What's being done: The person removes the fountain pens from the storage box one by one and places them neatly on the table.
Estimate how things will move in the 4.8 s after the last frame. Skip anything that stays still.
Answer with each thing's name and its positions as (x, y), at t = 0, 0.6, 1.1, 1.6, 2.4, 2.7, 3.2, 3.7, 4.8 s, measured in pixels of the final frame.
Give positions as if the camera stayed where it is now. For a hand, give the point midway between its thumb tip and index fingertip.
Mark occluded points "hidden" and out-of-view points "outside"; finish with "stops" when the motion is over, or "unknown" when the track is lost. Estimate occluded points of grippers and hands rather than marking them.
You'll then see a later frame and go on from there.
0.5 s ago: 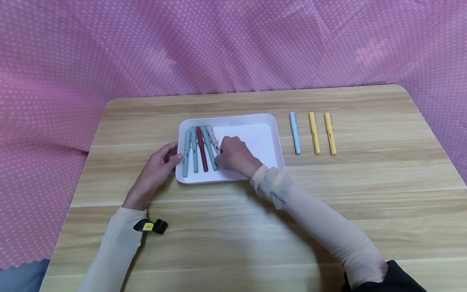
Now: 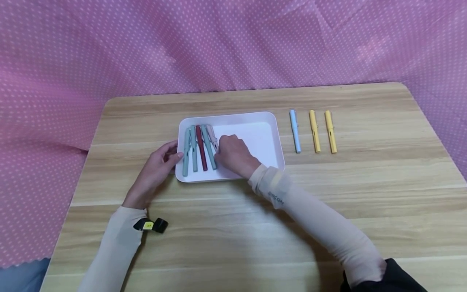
pale pink fountain pen: (215, 144) (216, 145) (224, 136) (242, 128) (281, 119) (299, 117) (327, 108) (345, 116) (346, 129)
right hand: (215, 154) (217, 157) (222, 146) (239, 138) (277, 128) (294, 126) (323, 122) (340, 127) (347, 140)

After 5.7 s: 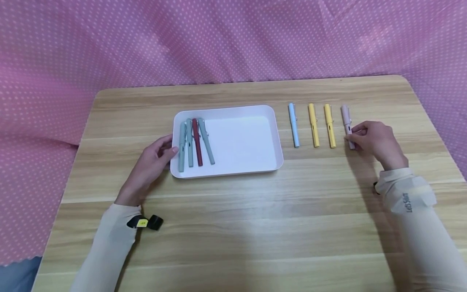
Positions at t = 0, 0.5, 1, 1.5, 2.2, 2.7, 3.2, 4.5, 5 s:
right hand: (345, 136) (350, 132) (355, 115) (318, 106) (267, 104) (239, 114) (214, 124) (205, 147) (203, 149)

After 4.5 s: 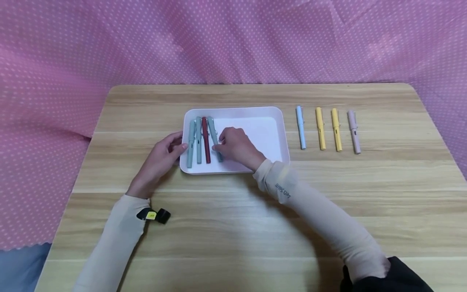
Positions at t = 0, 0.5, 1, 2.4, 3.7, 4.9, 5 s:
gray-green fountain pen: (215, 140) (215, 139) (217, 139) (234, 130) (302, 143) (310, 180) (310, 180)
right hand: (214, 145) (212, 147) (216, 147) (233, 137) (303, 153) (308, 189) (307, 190)

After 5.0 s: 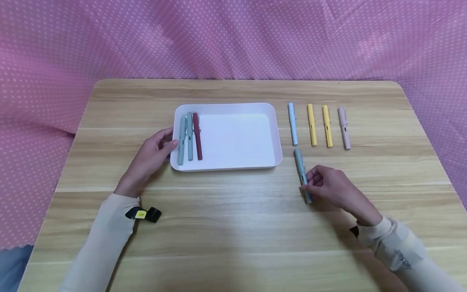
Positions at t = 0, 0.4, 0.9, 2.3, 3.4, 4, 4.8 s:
gray-green fountain pen: (303, 176) (300, 176) (299, 174) (290, 166) stops
right hand: (299, 186) (297, 187) (296, 186) (302, 136) (223, 124) (197, 141) (195, 146)

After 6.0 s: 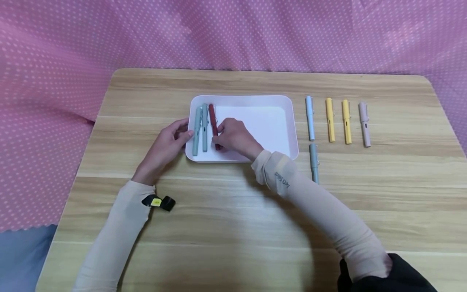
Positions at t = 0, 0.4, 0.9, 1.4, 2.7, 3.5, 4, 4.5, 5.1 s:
dark red fountain pen: (215, 127) (216, 130) (220, 123) (235, 115) (305, 120) (337, 148) (339, 162) (338, 170) (336, 172)
right hand: (212, 139) (213, 141) (218, 135) (232, 128) (302, 132) (333, 159) (334, 175) (333, 182) (332, 182)

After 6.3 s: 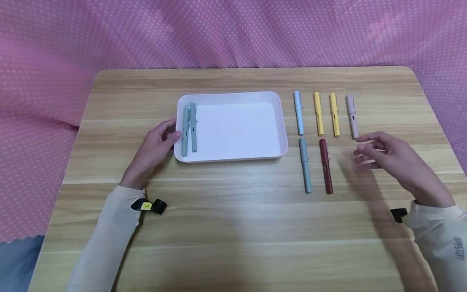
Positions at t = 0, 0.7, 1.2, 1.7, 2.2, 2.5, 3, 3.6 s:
right hand: (353, 144) (310, 112) (263, 111) (228, 117) (196, 128) (191, 135) stops

